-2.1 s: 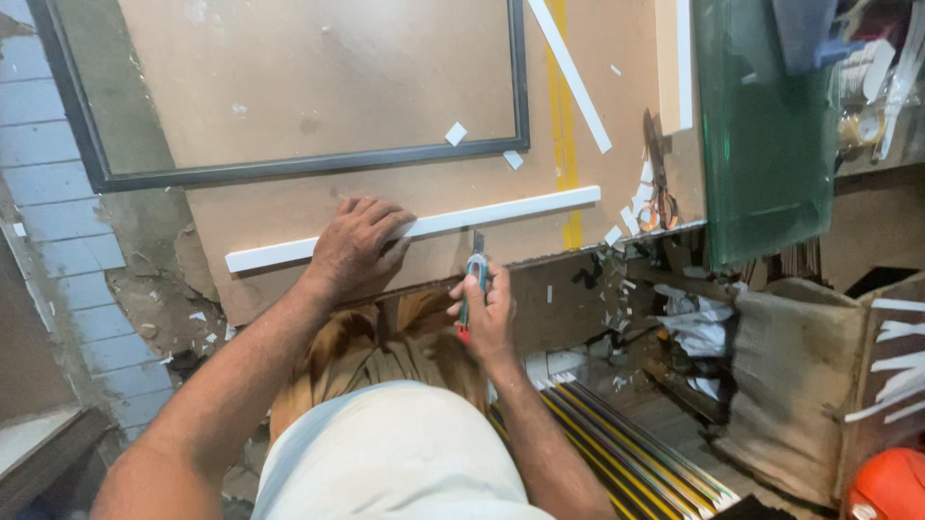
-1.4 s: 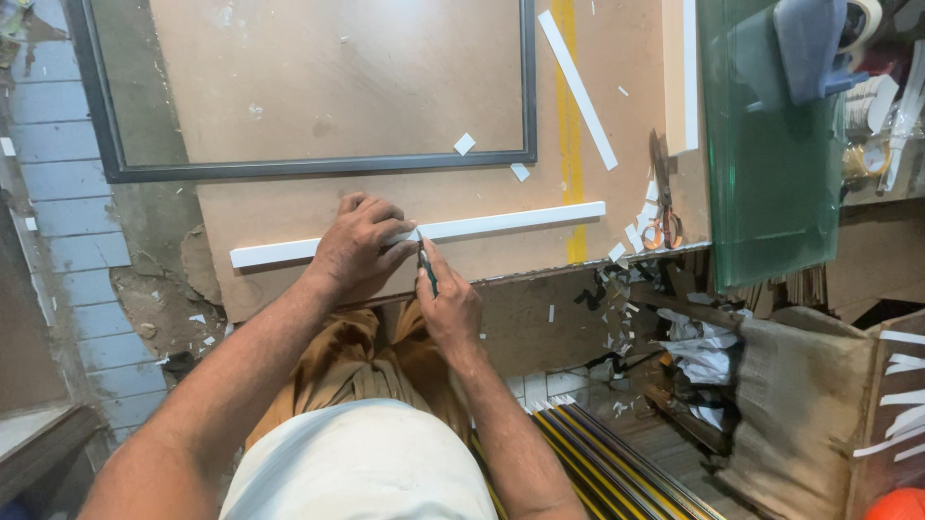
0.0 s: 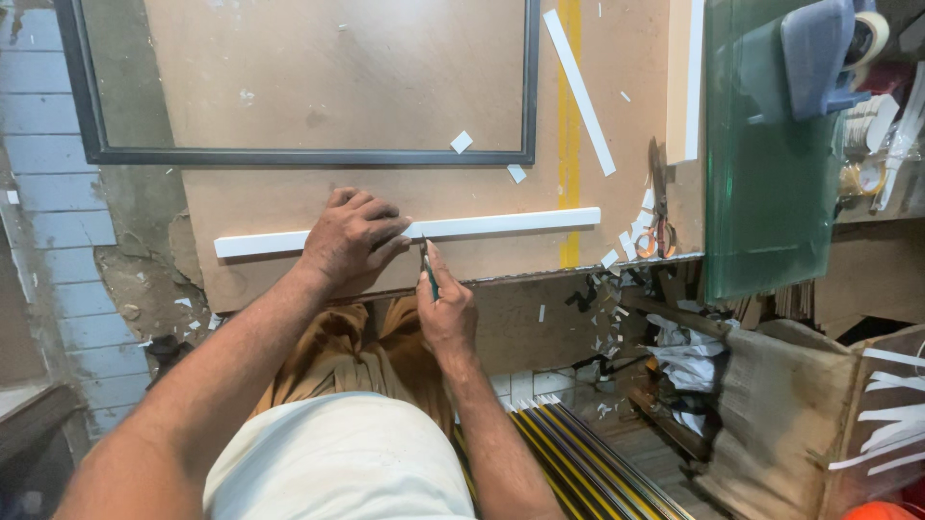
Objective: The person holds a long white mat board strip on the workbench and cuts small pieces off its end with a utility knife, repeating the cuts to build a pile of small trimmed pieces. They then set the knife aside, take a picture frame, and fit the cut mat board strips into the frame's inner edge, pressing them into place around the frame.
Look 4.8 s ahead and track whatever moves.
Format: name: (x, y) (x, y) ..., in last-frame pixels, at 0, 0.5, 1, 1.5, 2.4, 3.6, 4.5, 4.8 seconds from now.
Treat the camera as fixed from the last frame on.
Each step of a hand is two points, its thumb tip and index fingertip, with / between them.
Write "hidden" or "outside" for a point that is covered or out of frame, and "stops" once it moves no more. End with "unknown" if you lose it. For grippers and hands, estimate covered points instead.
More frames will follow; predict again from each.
teal and red utility knife: (431, 276) (437, 278) (430, 265) (431, 286) (436, 266) (462, 254) (431, 264) (432, 286)
bunch of short white mat board strips: hidden hidden hidden (510, 235) (528, 241) (540, 242) stops
right hand: (424, 275)/(432, 240) (430, 272)/(441, 238) (423, 262)/(428, 225) (425, 286)/(429, 249) (427, 265)/(434, 231) (453, 250)/(465, 213) (425, 263)/(429, 227) (424, 284)/(430, 250)

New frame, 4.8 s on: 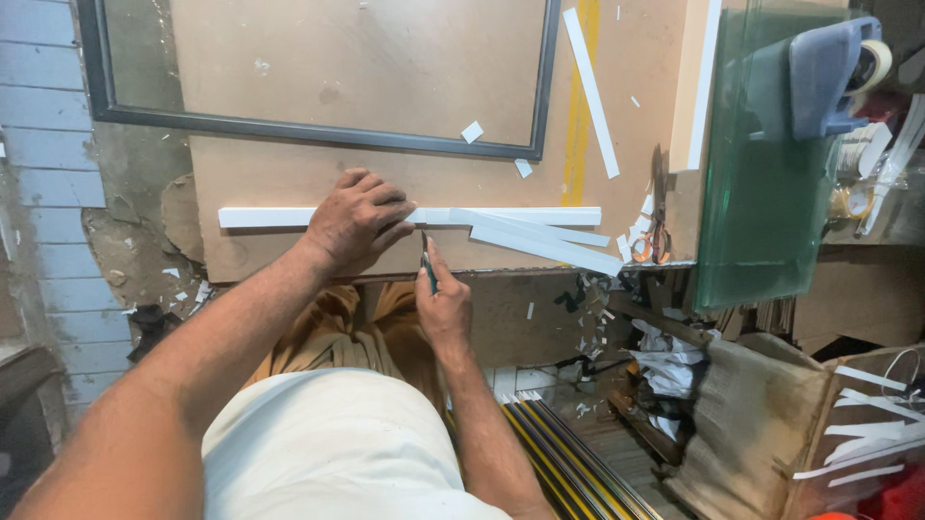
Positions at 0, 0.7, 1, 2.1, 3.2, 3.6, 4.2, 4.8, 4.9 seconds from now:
teal and red utility knife: (429, 273) (432, 251) (430, 265) (438, 252) (446, 260) (441, 252) (431, 260) (454, 248) (441, 251)
right hand: (422, 270)/(430, 237) (423, 245)/(431, 210) (422, 260)/(431, 224) (429, 248)/(439, 212) (439, 258)/(450, 225) (432, 247)/(443, 212) (424, 257)/(433, 220) (446, 245)/(460, 211) (435, 247)/(447, 213)

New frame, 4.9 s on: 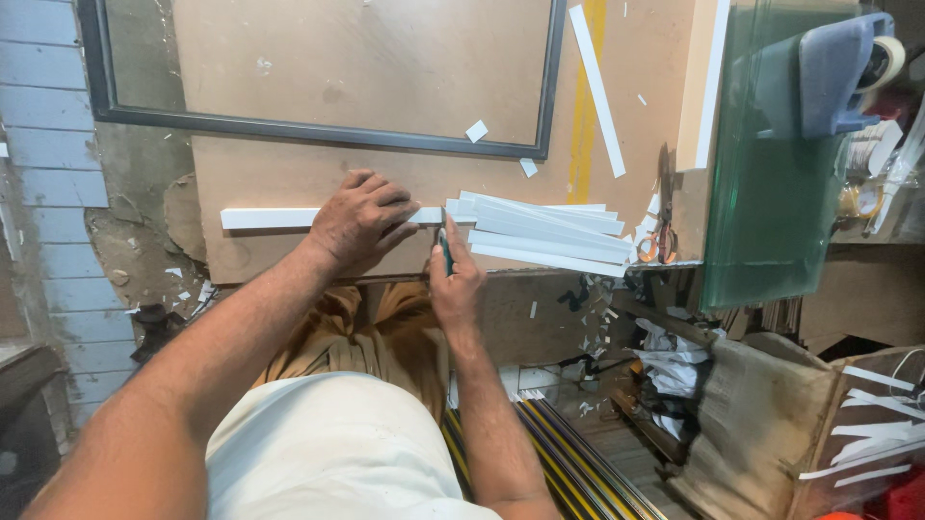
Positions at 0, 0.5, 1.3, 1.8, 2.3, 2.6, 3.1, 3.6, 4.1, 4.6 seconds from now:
teal and red utility knife: (445, 251) (436, 252) (443, 250) (434, 252) (440, 270) (445, 249) (433, 253) (443, 260) (433, 254) (429, 271)
right hand: (439, 247)/(451, 213) (427, 249)/(436, 214) (435, 247)/(448, 212) (425, 246)/(435, 211) (435, 266)/(447, 232) (437, 244)/(452, 209) (424, 250)/(434, 215) (436, 254)/(448, 221) (425, 249)/(435, 212) (423, 268)/(431, 234)

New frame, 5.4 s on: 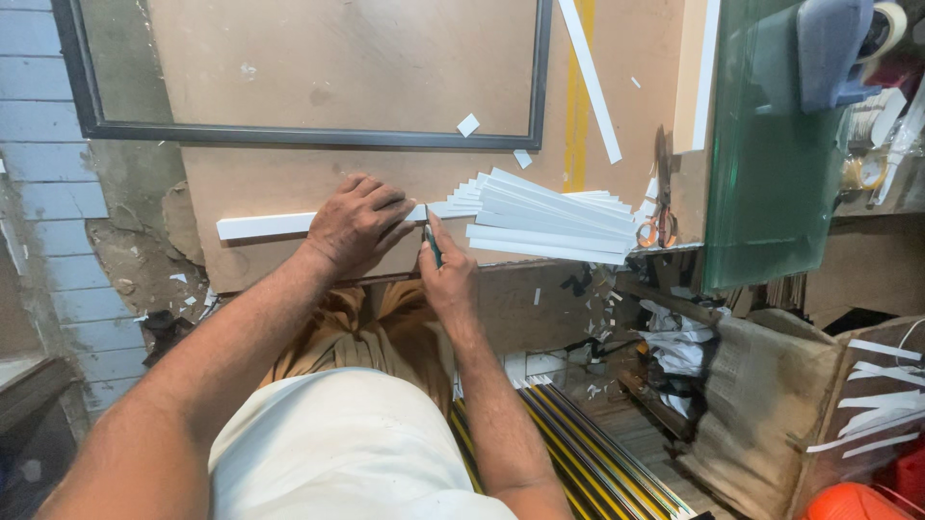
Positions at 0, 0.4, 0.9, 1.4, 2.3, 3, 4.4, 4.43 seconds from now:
teal and red utility knife: (434, 247) (431, 267) (444, 246) (432, 249) (433, 248) (444, 264) (452, 247) (452, 245)
right hand: (425, 242)/(431, 205) (424, 262)/(430, 228) (438, 243)/(448, 207) (423, 245)/(430, 207) (425, 245)/(432, 208) (436, 259)/(446, 228) (442, 243)/(455, 209) (441, 242)/(453, 208)

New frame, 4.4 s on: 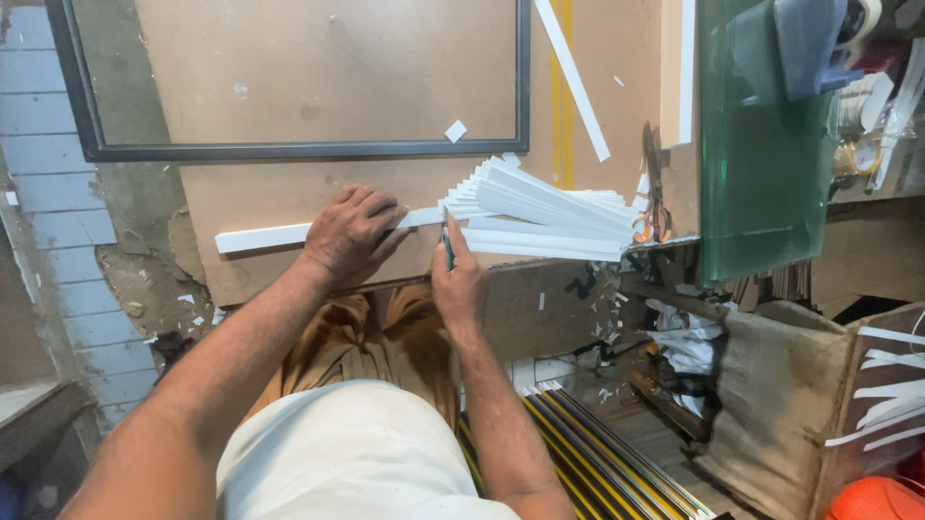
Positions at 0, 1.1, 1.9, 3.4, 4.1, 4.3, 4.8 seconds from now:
teal and red utility knife: (448, 250) (439, 261) (426, 272) (450, 256) (428, 271) (443, 266) (443, 240)
right hand: (437, 247)/(447, 213) (431, 256)/(440, 220) (420, 267)/(425, 232) (441, 253)/(453, 222) (421, 264)/(426, 232) (436, 264)/(445, 234) (431, 237)/(448, 196)

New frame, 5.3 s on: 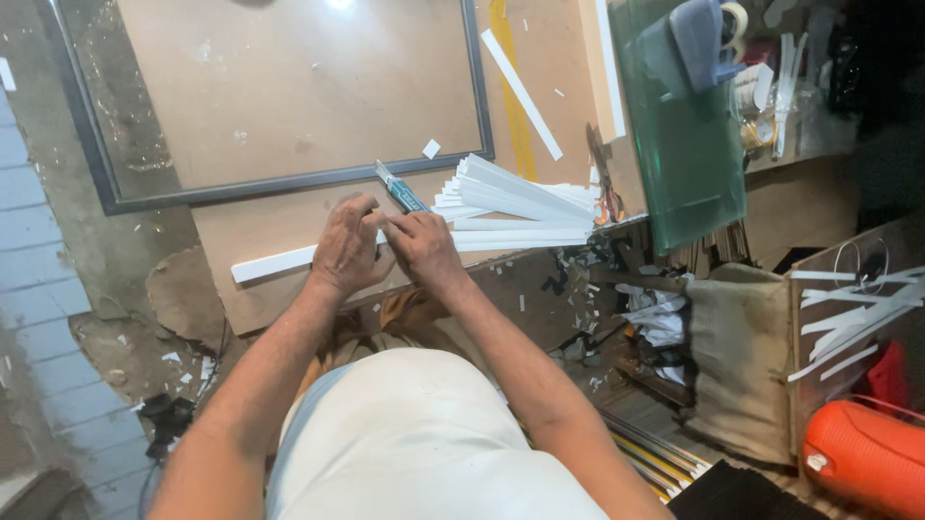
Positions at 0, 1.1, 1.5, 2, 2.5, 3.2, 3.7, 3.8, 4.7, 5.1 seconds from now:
stack of long white mat board strips: (309, 256) (484, 209) (532, 90) (528, 95) (537, 108) stops
bunch of short white mat board strips: (517, 207) (517, 207) (517, 207) (517, 207) (479, 216) (498, 220) (494, 155) (527, 134) (579, 207) (579, 208)
left hand: (394, 246)/(385, 207) (455, 234)/(454, 208) (462, 222)/(443, 175) (456, 272)/(438, 250) (489, 266)/(478, 265) (471, 250)/(466, 250) (526, 171)/(511, 144) (578, 148)/(564, 134) (628, 210)/(591, 193) (622, 227)/(590, 199)
right hand: (388, 233)/(368, 210) (487, 224)/(480, 197) (526, 121)/(532, 99) (513, 143)/(537, 102) (516, 241)/(515, 200) (535, 235)/(530, 222) (538, 216)/(527, 202) (530, 219)/(519, 184) (531, 222)/(512, 191) (524, 228)/(506, 201)

